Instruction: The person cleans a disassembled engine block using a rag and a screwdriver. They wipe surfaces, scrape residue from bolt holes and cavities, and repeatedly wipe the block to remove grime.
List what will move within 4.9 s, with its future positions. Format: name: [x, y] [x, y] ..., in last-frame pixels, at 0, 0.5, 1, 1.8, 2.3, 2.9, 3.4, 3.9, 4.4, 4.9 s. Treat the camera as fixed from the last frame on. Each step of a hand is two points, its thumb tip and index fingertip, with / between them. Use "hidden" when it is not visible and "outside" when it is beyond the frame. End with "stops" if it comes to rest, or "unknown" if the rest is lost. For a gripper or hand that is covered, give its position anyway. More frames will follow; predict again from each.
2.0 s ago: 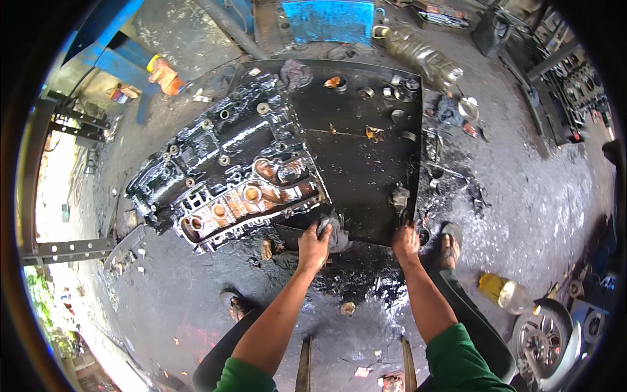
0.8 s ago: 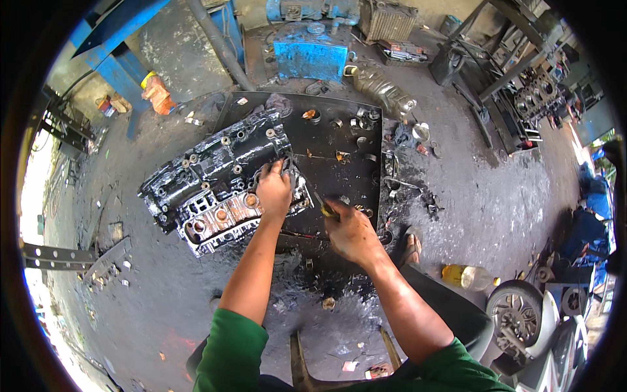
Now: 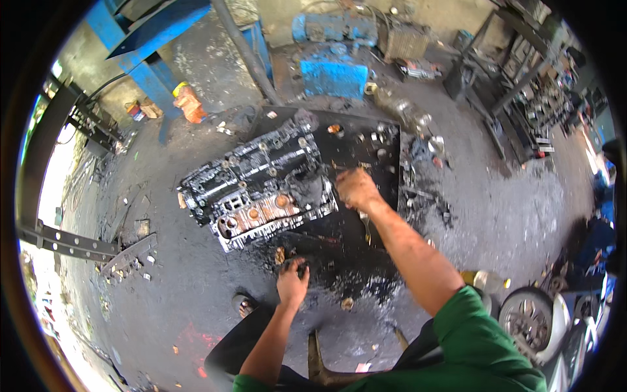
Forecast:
dark grey rag: [308, 187] [308, 187] [308, 187] [317, 181] [321, 188] [319, 187] [330, 202] [321, 191] [332, 183] [315, 182]
yellow-handled screwdriver: [338, 171] [345, 191] [352, 188] [343, 192] [341, 191] [337, 191] [350, 207] [344, 193] [355, 188] [343, 169]
olive-brown plastic stool: [348, 374] [348, 374] [360, 377] [350, 337] stops
left hand: [307, 268]/[301, 259] [324, 299]/[315, 295] [314, 346]/[309, 353] [313, 187]/[305, 184] [317, 190]/[306, 189] [319, 188]/[308, 186] [329, 201]/[317, 197] [317, 190]/[304, 188] [324, 180]/[319, 180] [322, 186]/[317, 190]
right hand: [341, 184]/[339, 186] [349, 197]/[350, 187] [367, 199]/[362, 190] [349, 200]/[346, 194] [347, 198]/[343, 192] [343, 203]/[341, 199] [355, 211]/[354, 207] [350, 196]/[348, 193] [365, 194]/[360, 189] [354, 177]/[351, 170]

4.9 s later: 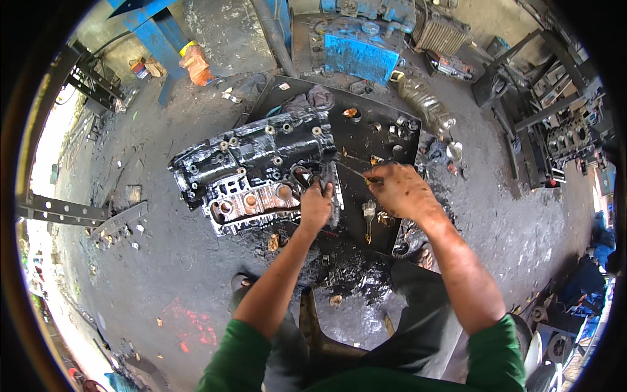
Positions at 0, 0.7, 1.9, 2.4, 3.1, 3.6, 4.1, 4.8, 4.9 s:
dark grey rag: [324, 176] [329, 162] [339, 168] [341, 179] [342, 175] [344, 181] [340, 172] [336, 152] [325, 152]
yellow-handled screwdriver: [361, 174] [362, 167] [359, 136] [366, 165] [377, 175] [384, 171] [371, 184] [392, 188] [385, 190]
left hand: [331, 183]/[325, 184] [351, 164]/[349, 169] [348, 173]/[348, 170] [344, 175]/[344, 170] [353, 171]/[351, 167] [347, 166]/[345, 162] [340, 176]/[339, 172] [319, 149]/[320, 150] [318, 151]/[307, 144]
right hand: [372, 187]/[369, 177] [375, 173]/[376, 171] [374, 131]/[374, 130] [386, 173]/[387, 172] [389, 186]/[389, 177] [396, 173]/[390, 171] [383, 197]/[380, 185] [412, 211]/[410, 199] [408, 215]/[406, 202]

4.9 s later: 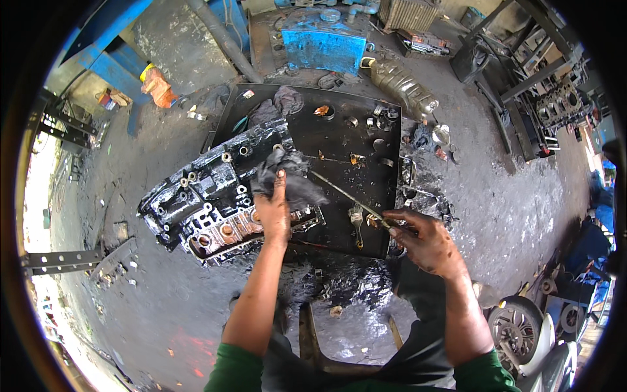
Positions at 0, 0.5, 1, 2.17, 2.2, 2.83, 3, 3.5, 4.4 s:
dark grey rag: [287, 176] [279, 178] [297, 190] [298, 188] [298, 187] [304, 193] [308, 191] [313, 187] [318, 200]
yellow-handled screwdriver: [364, 208] [347, 217] [331, 216] [339, 213] [340, 212] [340, 212] [342, 215] [351, 208] [342, 226]
left hand: [281, 172]/[270, 164] [276, 178]/[266, 167] [304, 199]/[300, 183] [297, 180]/[287, 174] [297, 180]/[286, 174] [306, 186]/[296, 181] [316, 186]/[306, 182] [318, 183]/[307, 180] [323, 189]/[309, 185]
right hand: [394, 234]/[390, 217] [361, 235]/[360, 221] [341, 235]/[340, 222] [361, 232]/[357, 216] [358, 229]/[355, 213] [352, 227]/[348, 212] [352, 232]/[347, 215] [362, 222]/[360, 207] [347, 239]/[344, 222]

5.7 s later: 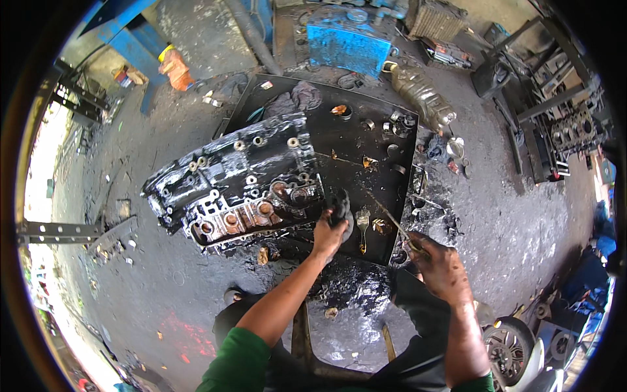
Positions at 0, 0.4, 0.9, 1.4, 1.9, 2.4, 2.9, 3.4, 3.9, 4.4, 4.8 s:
dark grey rag: [340, 212] [340, 233] [346, 212] [313, 173] [319, 173] [319, 174] [318, 176] [323, 172] [328, 177] [312, 193] [312, 193]
yellow-handled screwdriver: [398, 225] [429, 243] [402, 238] [342, 206] [338, 193] [348, 205] [356, 215] [309, 142] [379, 190] [350, 224] [355, 194]
left hand: [344, 221]/[339, 210] [330, 226]/[320, 224] [342, 220]/[335, 202] [300, 179]/[294, 170] [318, 184]/[306, 171] [328, 177]/[321, 158] [323, 195]/[321, 180] [337, 170]/[313, 157] [341, 194]/[336, 175] [320, 196]/[305, 186] [318, 183]/[327, 191]
right hand: [414, 255]/[416, 237] [446, 271]/[446, 254] [418, 262]/[416, 243] [357, 230]/[356, 216] [350, 204]/[354, 198] [316, 162]/[317, 159] [364, 234]/[368, 220] [319, 133]/[319, 128] [394, 206]/[388, 196] [360, 242]/[361, 227] [366, 204]/[366, 195]

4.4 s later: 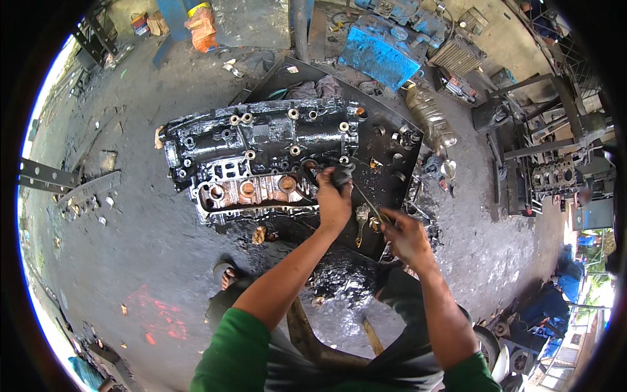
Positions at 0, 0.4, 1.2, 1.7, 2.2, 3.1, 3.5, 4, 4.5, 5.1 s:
dark grey rag: [340, 177] [332, 179] [336, 176] [326, 174] [341, 175] [346, 157] [347, 152] [349, 155] [334, 163] [360, 161]
yellow-handled screwdriver: [375, 211] [379, 187] [373, 182] [363, 169] [366, 205] [380, 149] [386, 148] [357, 157] [366, 156] [356, 149]
left hand: [347, 182]/[334, 170] [341, 171]/[346, 180] [350, 177]/[350, 184] [342, 173]/[343, 172] [350, 170]/[348, 174] [355, 154]/[351, 155] [362, 144]/[356, 144] [347, 165]/[345, 161] [346, 166]/[344, 166] [361, 167]/[367, 167]
right hand: [384, 228]/[383, 216] [390, 197]/[388, 190] [382, 193]/[377, 180] [377, 178]/[375, 172] [370, 219]/[369, 208] [381, 154]/[380, 152] [417, 157]/[406, 149] [381, 163]/[376, 161] [375, 162]/[372, 154] [364, 147]/[365, 146]

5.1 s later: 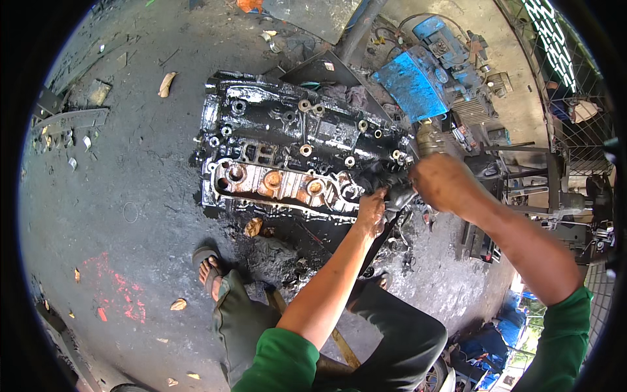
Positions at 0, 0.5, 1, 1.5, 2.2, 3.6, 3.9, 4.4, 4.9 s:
dark grey rag: [384, 184] [336, 173] [339, 176] [358, 179] [360, 172] [363, 173] [355, 177] [343, 186] [338, 174]
yellow-handled screwdriver: [411, 183] [388, 192] [401, 195] [407, 187] [406, 178] [408, 180] [404, 184] [383, 183] [386, 186]
left hand: [386, 191]/[387, 192] [351, 178]/[339, 170] [352, 178]/[353, 181] [374, 189]/[370, 176] [379, 179]/[371, 170] [371, 182]/[365, 168] [361, 183]/[353, 178] [344, 195]/[331, 185] [356, 188]/[346, 171]
right hand: [420, 185]/[419, 183] [398, 205]/[395, 194] [408, 204]/[407, 197] [418, 197]/[417, 187] [415, 188]/[421, 179] [418, 189]/[426, 185] [410, 195]/[418, 192] [405, 190]/[409, 194] [396, 194]/[405, 192]

